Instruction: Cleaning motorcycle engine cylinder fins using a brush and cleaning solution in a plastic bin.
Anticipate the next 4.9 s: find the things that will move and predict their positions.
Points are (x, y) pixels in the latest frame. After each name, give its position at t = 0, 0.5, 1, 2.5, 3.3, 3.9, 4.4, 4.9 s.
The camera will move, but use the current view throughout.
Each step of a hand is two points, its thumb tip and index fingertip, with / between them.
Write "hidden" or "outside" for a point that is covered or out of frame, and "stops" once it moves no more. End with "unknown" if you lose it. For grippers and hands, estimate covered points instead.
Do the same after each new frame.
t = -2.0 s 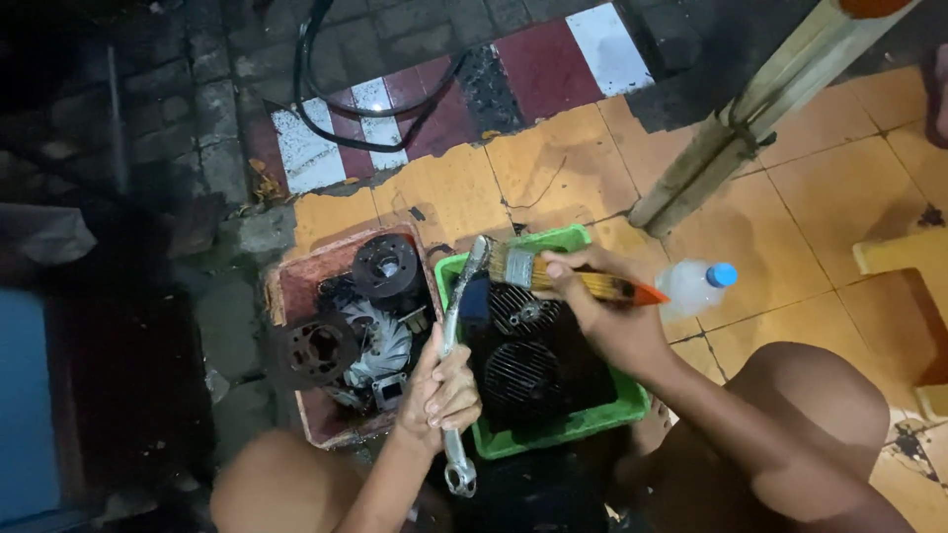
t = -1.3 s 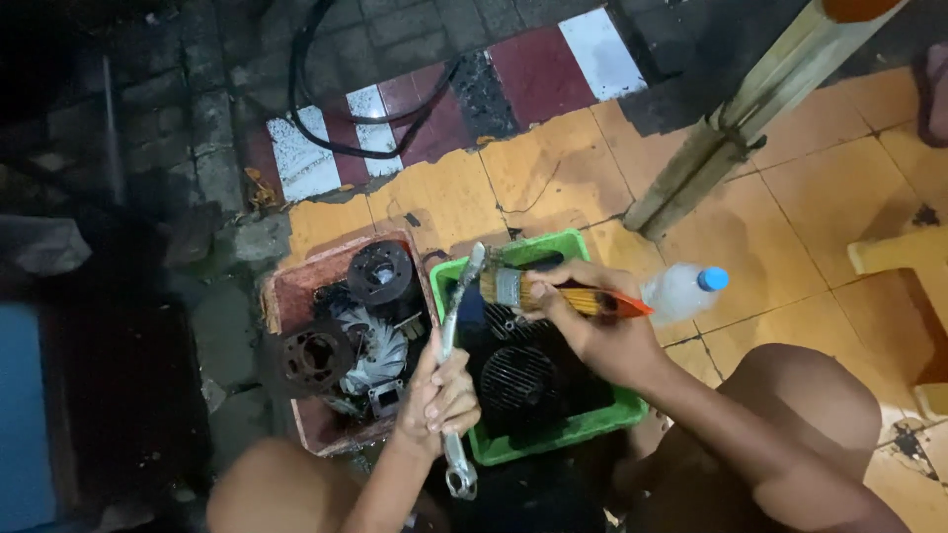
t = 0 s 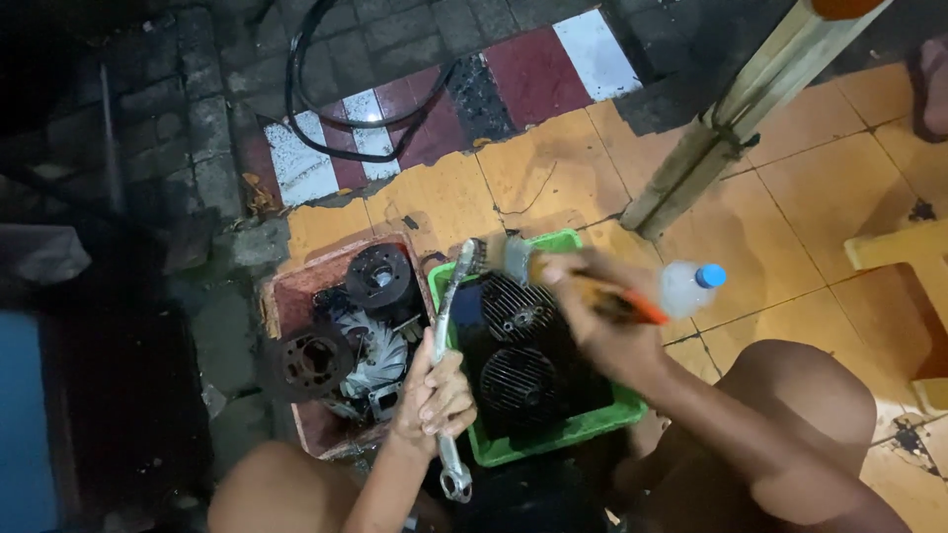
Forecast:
chrome motorcycle pedal lever: (440, 363) (451, 365) (484, 360) (502, 373) (477, 375) stops
paintbrush with orange-tipped handle: (573, 283) (541, 301) (563, 308) (552, 325) (543, 348) (536, 324) (518, 399) (534, 330)
left hand: (432, 333)/(429, 388) (444, 335)/(443, 392) (478, 330)/(487, 381) (511, 391)/(521, 399) (489, 388)/(483, 402) (481, 384)/(474, 368) (479, 397)/(485, 385) (483, 386)/(487, 406)
right hand: (546, 281)/(541, 266) (518, 280)/(499, 292) (534, 252)/(535, 264) (559, 355)/(533, 350) (543, 376)/(537, 378) (537, 363)/(520, 338) (513, 408)/(515, 399) (557, 357)/(510, 278)

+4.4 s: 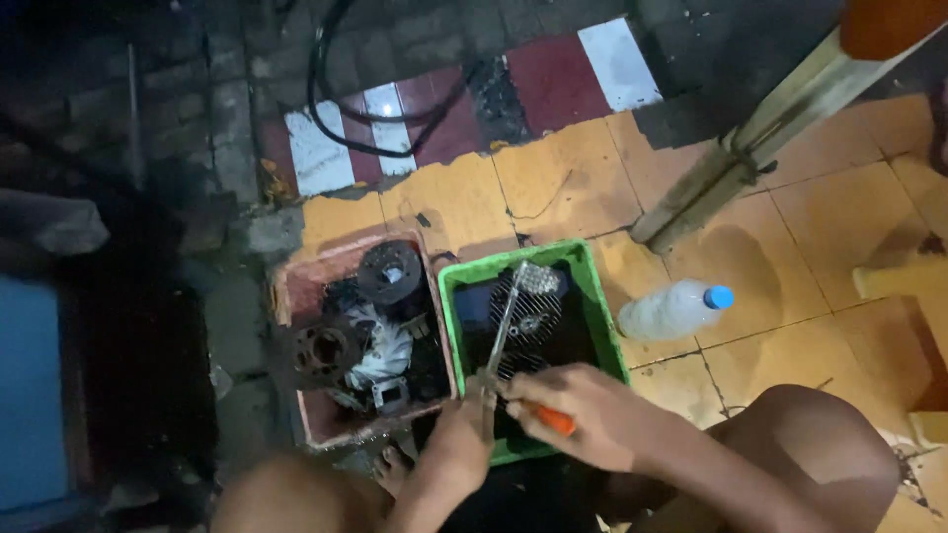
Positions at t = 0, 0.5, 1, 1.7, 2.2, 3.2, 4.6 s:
chrome motorcycle pedal lever: (490, 379) (489, 378) (490, 368) (502, 339) (506, 332) (506, 328) (481, 330)
paintbrush with orange-tipped handle: (526, 404) (547, 339) (542, 351) (563, 321) (606, 267) (572, 282) (537, 300)
left hand: (486, 398)/(492, 387) (492, 388)/(494, 408) (498, 379)/(500, 391) (507, 350)/(525, 360) (513, 345)/(527, 349) (504, 348)/(524, 343) (530, 386)/(494, 322)
right hand: (521, 412)/(523, 404) (567, 366)/(526, 287) (539, 383)/(510, 352) (551, 348)/(532, 312) (593, 291)/(569, 305) (545, 295)/(535, 303) (519, 323)/(518, 318)

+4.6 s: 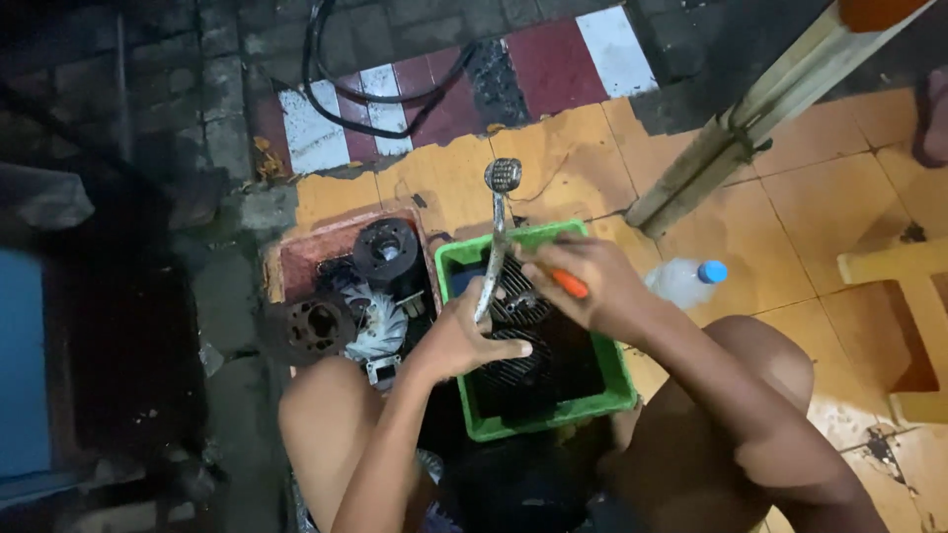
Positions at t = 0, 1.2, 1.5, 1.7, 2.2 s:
paintbrush with orange-tipped handle: (544, 266) (531, 274) (533, 291) (526, 287) (522, 289)
left hand: (533, 353)/(496, 295) (508, 336)/(497, 299) (513, 335)/(499, 291) stops
right hand: (525, 289)/(524, 284) (523, 299)/(516, 305) (517, 296)/(515, 306) (517, 304)/(517, 312) (515, 307)/(506, 309)

